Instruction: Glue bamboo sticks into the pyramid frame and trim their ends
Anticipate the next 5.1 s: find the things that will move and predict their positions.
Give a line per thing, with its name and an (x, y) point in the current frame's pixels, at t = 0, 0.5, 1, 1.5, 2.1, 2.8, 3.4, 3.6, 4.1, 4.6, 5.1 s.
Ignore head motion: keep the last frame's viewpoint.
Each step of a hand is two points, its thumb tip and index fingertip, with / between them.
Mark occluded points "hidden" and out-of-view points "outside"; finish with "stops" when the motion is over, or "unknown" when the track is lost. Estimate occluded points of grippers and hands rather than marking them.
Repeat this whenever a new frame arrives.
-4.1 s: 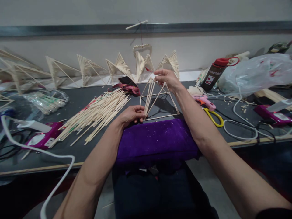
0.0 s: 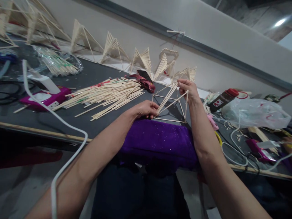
left hand: (159, 116)/(161, 113) (160, 116)/(161, 113) (160, 116)/(161, 113) (159, 116)/(161, 113) (160, 116)/(161, 113) (160, 116)/(161, 114) (160, 115)/(160, 112) (160, 115)/(160, 112) (160, 116)/(159, 112) (160, 115)/(159, 112) (159, 110)/(157, 107)
right hand: (178, 84)/(179, 82) (178, 83)/(179, 82) (178, 84)/(179, 81) (178, 84)/(179, 81) (178, 84)/(179, 81) (178, 83)/(179, 81) (178, 83)/(179, 81) (178, 83)/(179, 81) (178, 83)/(179, 81) (178, 83)/(179, 81) (184, 81)/(183, 77)

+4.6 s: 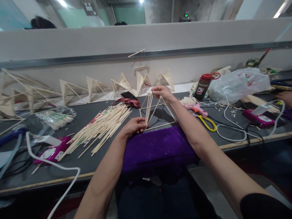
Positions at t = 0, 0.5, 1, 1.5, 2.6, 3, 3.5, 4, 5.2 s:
bamboo stick: (149, 109) (151, 109) (137, 109) (141, 108) (156, 117) (151, 117) (158, 124) (158, 126) (151, 117)
scissors with orange and yellow handles: (203, 119) (203, 119) (203, 119) (203, 119) (199, 118) (197, 119) (200, 120) (205, 118) (189, 126)
left hand: (148, 127)/(147, 124) (145, 123)/(144, 120) (146, 94)/(142, 91) (144, 105)/(142, 102) (163, 112)/(161, 109) (166, 112)/(166, 110) (172, 119)/(173, 119) (172, 121)/(173, 121) (158, 111)/(157, 111)
right hand: (152, 93)/(152, 91) (156, 89)/(155, 86) (142, 84)/(138, 74) (159, 103)/(156, 92) (204, 114)/(204, 111) (201, 119)/(204, 116) (203, 126)/(202, 113) (205, 123)/(202, 112) (182, 132)/(177, 113)

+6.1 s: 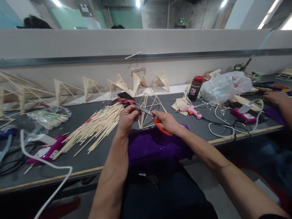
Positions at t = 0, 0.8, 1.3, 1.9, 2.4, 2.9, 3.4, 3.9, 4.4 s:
bamboo stick: (133, 116) (138, 116) (139, 118) stops
left hand: (140, 112)/(140, 112) (143, 112)/(144, 112) (145, 114)/(145, 119) (146, 114)/(146, 114) (146, 113)/(146, 119) (146, 113)/(145, 120) (146, 114)/(145, 114) (145, 114)/(145, 117) (145, 113)/(144, 120)

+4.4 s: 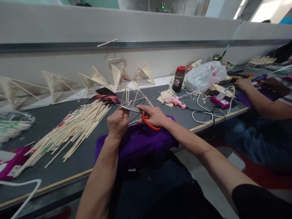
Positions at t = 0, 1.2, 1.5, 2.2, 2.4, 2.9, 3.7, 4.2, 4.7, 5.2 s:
left hand: (126, 109)/(127, 116) (126, 109)/(126, 107) (126, 109)/(126, 108) (125, 110)/(125, 109) (126, 110)/(124, 109) (126, 112)/(127, 110) (125, 111)/(125, 113) (126, 111)/(124, 110) (125, 110)/(124, 110) (126, 112)/(126, 109)
right hand: (138, 123)/(136, 107) (140, 118)/(137, 107) (138, 121)/(136, 106) (141, 116)/(137, 108) (141, 117)/(137, 107) (139, 121)/(137, 107) (141, 118)/(136, 108) (141, 117)/(137, 104) (140, 118)/(142, 108) (140, 121)/(143, 111)

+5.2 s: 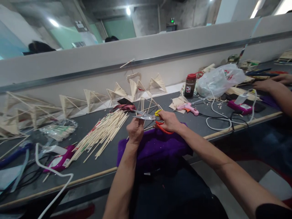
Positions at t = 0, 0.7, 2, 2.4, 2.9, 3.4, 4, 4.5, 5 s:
left hand: (142, 118)/(143, 116) (143, 119)/(144, 117) (145, 119)/(145, 117) (144, 118)/(144, 117) (144, 118)/(144, 119) (144, 119)/(145, 123) (145, 118)/(144, 117) (145, 119)/(146, 119) (144, 119)/(144, 120)

